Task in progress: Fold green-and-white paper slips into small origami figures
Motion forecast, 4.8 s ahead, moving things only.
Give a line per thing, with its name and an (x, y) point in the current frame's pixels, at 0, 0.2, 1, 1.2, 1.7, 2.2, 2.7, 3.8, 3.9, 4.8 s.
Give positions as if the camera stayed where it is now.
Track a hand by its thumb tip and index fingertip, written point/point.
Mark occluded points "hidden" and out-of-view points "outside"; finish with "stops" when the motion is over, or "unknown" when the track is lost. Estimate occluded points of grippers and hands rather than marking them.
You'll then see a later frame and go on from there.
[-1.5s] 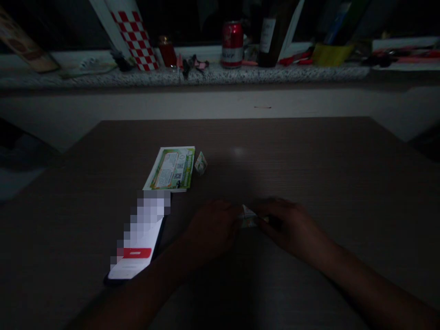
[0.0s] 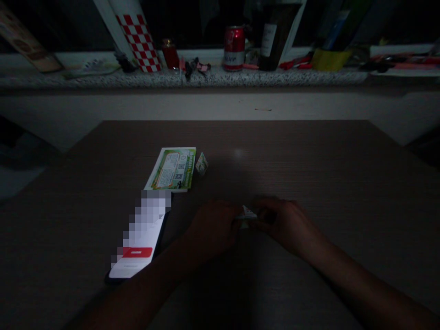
green-and-white folded paper slip: (248, 217) (248, 217) (249, 219) (251, 218) (251, 219) (256, 210) (258, 213) (266, 212) (266, 213) (267, 208)
left hand: (238, 223)/(241, 221) (239, 223)/(241, 223) (239, 222)/(244, 220) (239, 222)/(244, 218) (239, 224)/(243, 220) (242, 213)/(243, 208) (256, 226)/(252, 206) (252, 223)/(248, 221) (252, 222)/(248, 220) (248, 220)/(230, 218)
right hand: (255, 223)/(250, 212) (258, 222)/(253, 212) (270, 221)/(273, 216) (272, 221)/(262, 210) (254, 228)/(242, 209) (258, 220)/(255, 198) (260, 222)/(259, 198) (268, 222)/(271, 203) (268, 222)/(271, 204) (270, 217)/(278, 199)

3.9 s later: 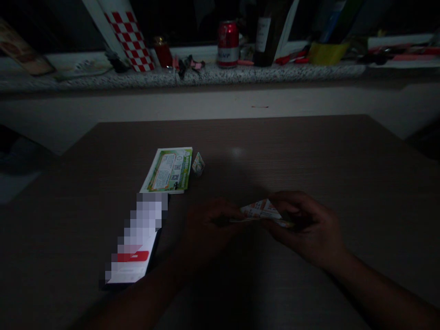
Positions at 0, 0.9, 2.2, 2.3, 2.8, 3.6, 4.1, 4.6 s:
green-and-white folded paper slip: (263, 213) (263, 208) (264, 207) (263, 207) (263, 209) (265, 209) (260, 215) (248, 201)
left hand: (249, 223)/(245, 221) (244, 221)/(226, 219) (247, 215)/(248, 223) (246, 216)/(250, 226) (246, 220)/(253, 231) (243, 217)/(243, 224) (252, 240)/(248, 253) (250, 224)/(247, 242)
right hand: (265, 223)/(268, 203) (267, 217)/(275, 199) (267, 217)/(275, 201) (267, 218)/(275, 200) (267, 219)/(274, 200) (267, 218)/(274, 200) (268, 219)/(274, 193) (257, 233)/(257, 235)

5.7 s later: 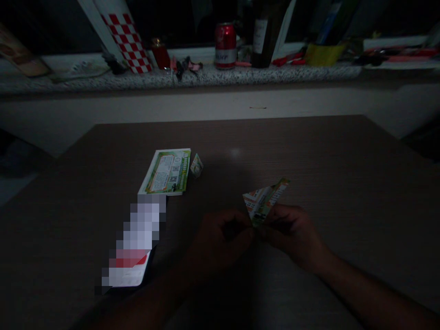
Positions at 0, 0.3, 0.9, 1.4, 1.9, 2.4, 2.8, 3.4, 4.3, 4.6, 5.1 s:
green-and-white folded paper slip: (261, 204) (259, 206) (256, 214) (255, 221) (252, 219) (254, 218) (248, 222) (243, 240) (246, 249) (247, 262) (251, 261)
left hand: (253, 233)/(253, 233) (252, 236)/(253, 236) (254, 228)/(248, 219) (252, 230)/(246, 236) (250, 224)/(251, 226) (246, 224)/(252, 226) (244, 225)/(251, 225) (250, 232)/(250, 237) (256, 235)/(250, 248) (255, 240)/(244, 258) (253, 235)/(248, 251)
right hand: (256, 232)/(262, 234) (254, 235)/(256, 236) (254, 246)/(252, 246) (265, 214)/(266, 222) (262, 215)/(263, 221) (262, 211)/(264, 219) (258, 214)/(263, 219) (251, 228)/(262, 221) (252, 234)/(256, 234) (255, 249)/(261, 248) (258, 244)/(261, 247)

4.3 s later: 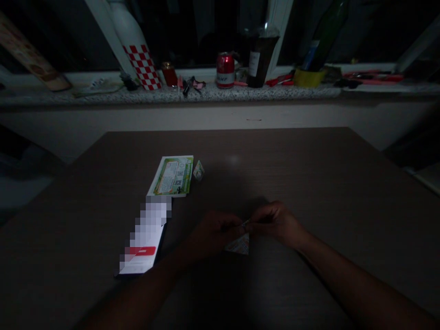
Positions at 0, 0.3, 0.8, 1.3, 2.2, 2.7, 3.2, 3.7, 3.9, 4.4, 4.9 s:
green-and-white folded paper slip: (240, 241) (241, 251) (244, 251) (250, 261) (253, 221) (251, 225) (251, 229) (243, 216) (252, 227) (251, 233) (252, 231)
left hand: (248, 229)/(243, 241) (247, 233)/(238, 248) (246, 229)/(242, 243) (251, 239)/(246, 252) (243, 231)/(243, 219) (238, 228)/(241, 227) (246, 239)/(250, 238) (232, 224)/(233, 228) (238, 232)/(240, 236) (244, 241)/(246, 242) (242, 238)/(243, 240)
right hand: (246, 229)/(249, 230) (247, 240)/(252, 240) (250, 237)/(253, 240) (259, 238)/(271, 249) (262, 221)/(266, 224) (262, 230)/(258, 229) (253, 239)/(253, 239) (274, 223)/(274, 226) (266, 232)/(267, 232) (256, 237)/(257, 240) (266, 231)/(267, 236)

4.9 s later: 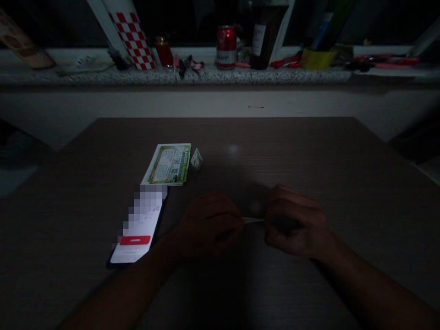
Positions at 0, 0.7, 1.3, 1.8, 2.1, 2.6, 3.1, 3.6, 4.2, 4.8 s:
green-and-white folded paper slip: (252, 220) (253, 222) (248, 222) (247, 222) (250, 218) (260, 209) (251, 202) (246, 196) (246, 191) (245, 192)
left hand: (241, 227)/(242, 229) (241, 228)/(243, 229) (243, 229)/(244, 228) (234, 223)/(236, 222) (227, 218)/(230, 216) (221, 204)/(222, 202) (227, 205)/(232, 202) (227, 203)/(234, 189) (229, 203)/(230, 195) (231, 206)/(230, 196)
right hand: (267, 220)/(268, 225) (260, 227)/(259, 220) (253, 228)/(253, 231) (256, 230)/(253, 231) (263, 222)/(260, 227) (271, 212)/(267, 212) (280, 208)/(269, 204) (268, 205)/(262, 200) (266, 204)/(260, 196) (266, 204)/(261, 192)

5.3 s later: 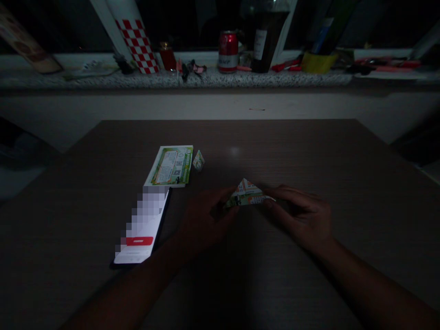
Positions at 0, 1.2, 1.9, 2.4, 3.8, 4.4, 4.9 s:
green-and-white folded paper slip: (246, 193) (249, 193) (253, 200) (256, 205) (250, 199) (253, 206) (248, 225)
left hand: (234, 208)/(238, 189) (237, 204)/(241, 189) (245, 216)/(247, 198) (249, 222)/(251, 206) (234, 199)/(235, 204) (234, 216)/(247, 195) (235, 227)/(243, 227)
right hand: (267, 203)/(261, 194) (264, 205)/(258, 189) (264, 207)/(261, 193) (261, 205)/(264, 200) (264, 206)/(269, 190) (263, 220)/(255, 214) (252, 234)/(247, 231)

